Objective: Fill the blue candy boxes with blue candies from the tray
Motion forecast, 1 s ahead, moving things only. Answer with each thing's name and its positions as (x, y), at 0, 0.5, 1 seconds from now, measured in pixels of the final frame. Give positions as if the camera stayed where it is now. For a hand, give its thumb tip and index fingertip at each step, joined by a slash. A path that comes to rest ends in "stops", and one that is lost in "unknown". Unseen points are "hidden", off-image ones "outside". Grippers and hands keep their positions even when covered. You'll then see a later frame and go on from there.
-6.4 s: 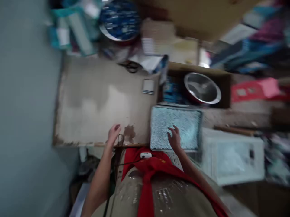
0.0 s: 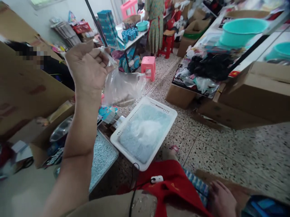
clear plastic bag: (123, 87) (148, 72) (145, 72)
left hand: (89, 48)/(100, 49) (131, 52)/(135, 52) (139, 66)/(138, 67)

